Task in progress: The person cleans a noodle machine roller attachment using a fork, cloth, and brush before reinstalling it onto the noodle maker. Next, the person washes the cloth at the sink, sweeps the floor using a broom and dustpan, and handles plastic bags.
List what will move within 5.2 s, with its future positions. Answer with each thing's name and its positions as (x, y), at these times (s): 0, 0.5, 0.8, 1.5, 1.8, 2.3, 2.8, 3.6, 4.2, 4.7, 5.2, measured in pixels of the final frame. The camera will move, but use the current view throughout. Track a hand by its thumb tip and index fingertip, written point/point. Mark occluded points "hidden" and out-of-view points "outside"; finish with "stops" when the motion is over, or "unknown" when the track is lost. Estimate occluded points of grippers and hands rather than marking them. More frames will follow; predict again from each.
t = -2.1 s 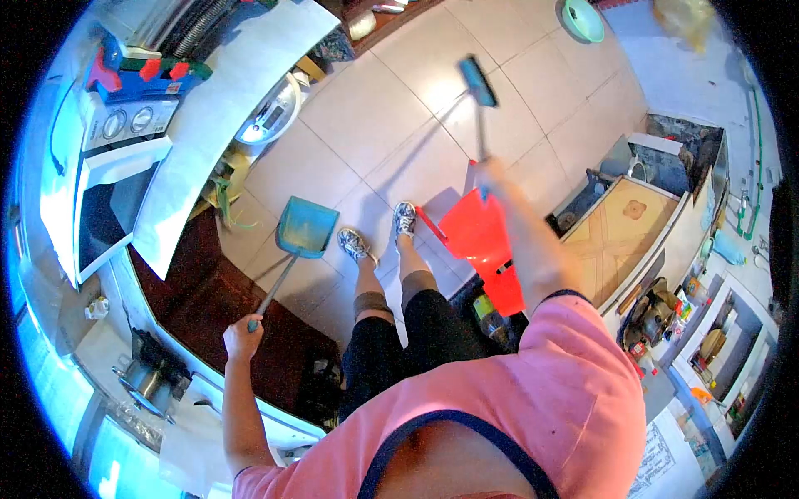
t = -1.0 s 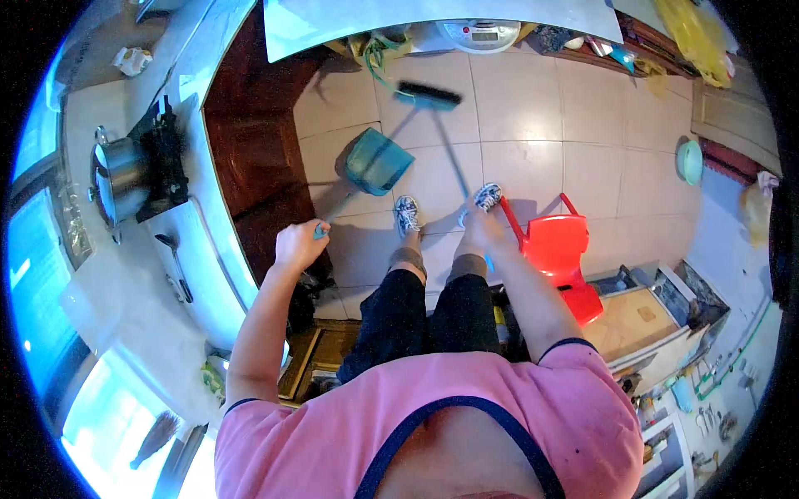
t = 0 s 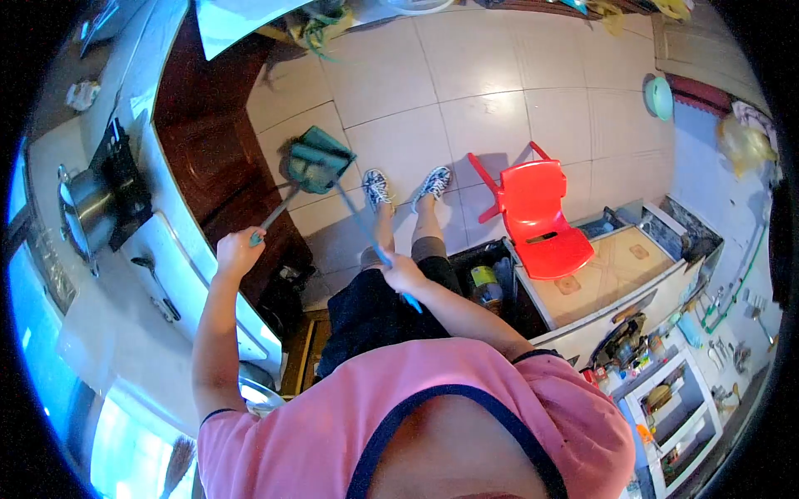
blue broom: (342, 190) (513, 149) (408, 129) (280, 110) (278, 181) (272, 169) (332, 287) (469, 172) (641, 196) (684, 190) (688, 213)
blue long-handled dustpan: (316, 163) (311, 184) (305, 201) (286, 231) (284, 250) (298, 280) (324, 301) (293, 233) (644, 124) (716, 141) (745, 175)
left hand: (262, 244)/(260, 234) (268, 288)/(267, 279) (277, 292)/(274, 285) (302, 331)/(299, 325) (308, 327)/(306, 323) (348, 357)/(344, 352) (370, 360)/(367, 357) (296, 326)/(293, 314) (566, 149)/(555, 129) (703, 111)/(694, 102) (742, 166)/(739, 161)
right hand: (388, 269)/(385, 250) (502, 211)/(505, 198) (423, 225)/(426, 201) (343, 158)/(334, 135) (356, 219)/(342, 199) (356, 194)/(340, 173) (381, 286)/(372, 273) (517, 250)/(513, 235) (605, 262)/(607, 258) (669, 214)/(668, 216) (683, 217)/(676, 218)

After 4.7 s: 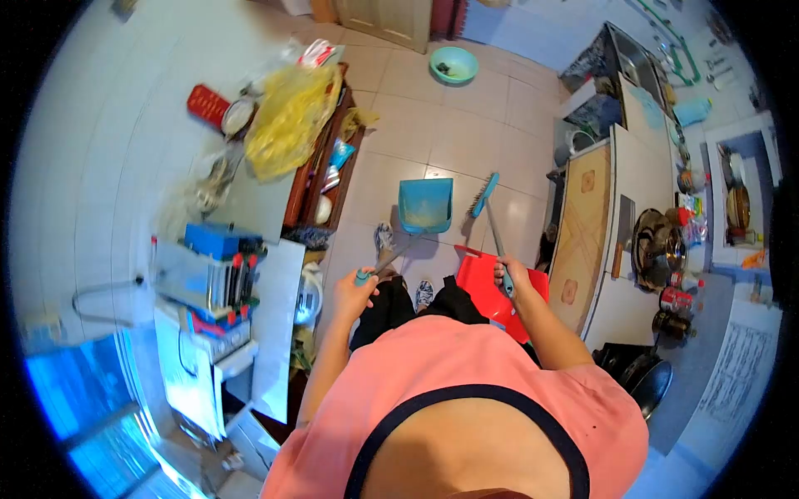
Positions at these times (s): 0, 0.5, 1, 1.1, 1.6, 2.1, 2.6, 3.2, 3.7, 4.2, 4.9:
blue broom: (491, 218) (525, 199) (560, 195) (563, 188) (566, 167) (573, 158) (565, 155) (568, 150) (561, 138) (569, 118) (574, 83)
blue long-handled dustpan: (424, 207) (465, 135) (576, 103) (586, 109) (590, 136) (595, 134) (598, 127) (598, 127) (593, 128) (590, 135) (546, 55)
left hand: (375, 277)/(373, 270) (470, 123)/(466, 125) (578, 118)/(576, 115) (578, 120)/(578, 119) (545, 109)/(547, 115) (546, 92)/(549, 99) (547, 86)/(551, 93) (542, 80)/(547, 88) (542, 80)/(542, 83) (549, 80)/(550, 84) (573, 6)/(566, 6)
right hand: (499, 259)/(501, 260) (515, 231)/(517, 231) (552, 208)/(553, 212) (553, 201)/(554, 204) (553, 164)/(552, 170) (560, 152)/(560, 157) (552, 146)/(552, 153) (552, 142)/(552, 148) (548, 138)/(547, 141) (567, 118)/(567, 122) (595, 90)/(593, 91)

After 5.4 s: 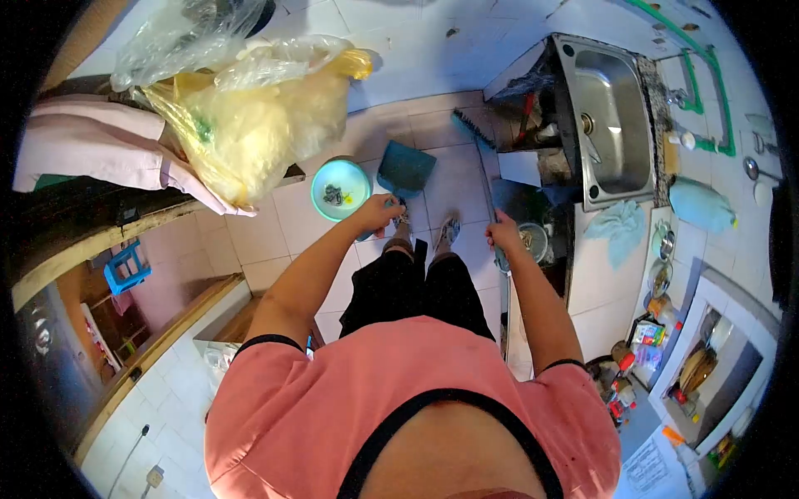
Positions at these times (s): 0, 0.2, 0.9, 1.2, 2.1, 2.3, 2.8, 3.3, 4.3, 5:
blue broom: (481, 156) (473, 139) (459, 133) (428, 146) (446, 145) (427, 125) (384, 120) stops
blue long-handled dustpan: (404, 170) (407, 162) (406, 168) (400, 171) (401, 154) (401, 140) (391, 149) stops
left hand: (404, 210)/(397, 211) (410, 193)/(405, 196) (406, 193)/(401, 201) (396, 197)/(392, 206) (379, 170)/(376, 162) (364, 117)/(363, 115) (350, 227)/(335, 208) (349, 390)/(352, 391) (230, 381)/(231, 378) (197, 358)/(210, 351)
right hand: (490, 226)/(493, 211) (483, 199)/(484, 183) (501, 186)/(495, 170) (478, 180)/(466, 173) (463, 179)/(457, 181) (440, 118)/(431, 121) (407, 149)/(404, 146) (324, 244)/(328, 243) (190, 296)/(195, 292) (133, 260)/(139, 261)

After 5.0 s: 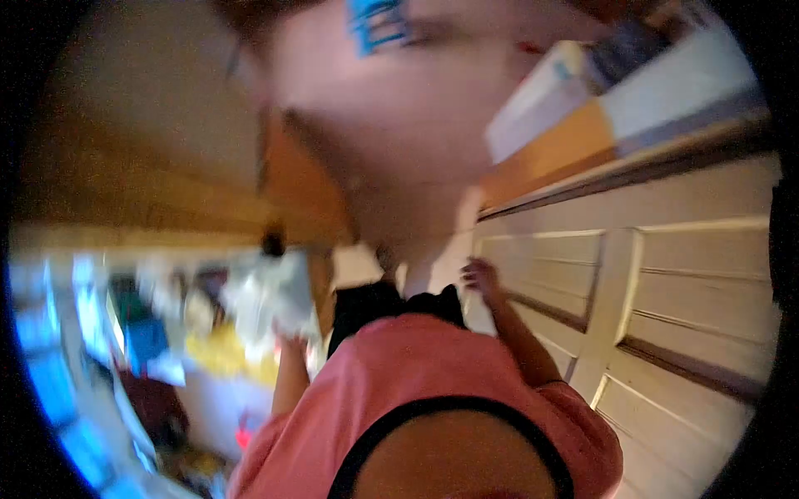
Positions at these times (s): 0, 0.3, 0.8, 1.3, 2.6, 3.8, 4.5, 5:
translucent white plastic bag: (268, 299) (268, 299) hidden hidden (223, 389) outside outside (234, 452)
left hand: (285, 300)/(293, 307) (329, 246)/(332, 259) (378, 166)/(376, 180) (306, 302)/(310, 305) (199, 420)/(203, 419) outside outside (272, 488)/(264, 479)
right hand: (478, 262)/(467, 260) (450, 222)/(447, 220) (481, 160)/(479, 166) (450, 193)/(447, 201) (318, 316)/(312, 312) outside outside (263, 477)/(260, 470)

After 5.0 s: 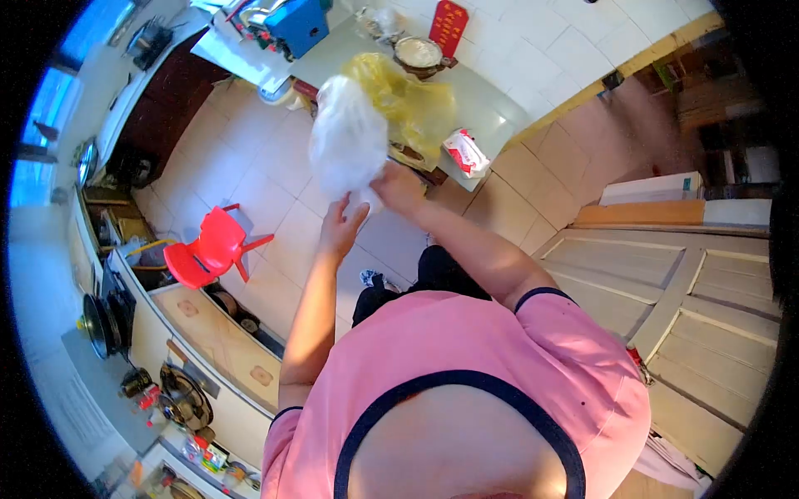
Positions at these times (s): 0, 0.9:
translucent white plastic bag: (347, 137) (497, 62)
left hand: (361, 206)/(348, 193) (420, 188)/(404, 183)
right hand: (370, 182)/(376, 173) (489, 84)/(490, 82)

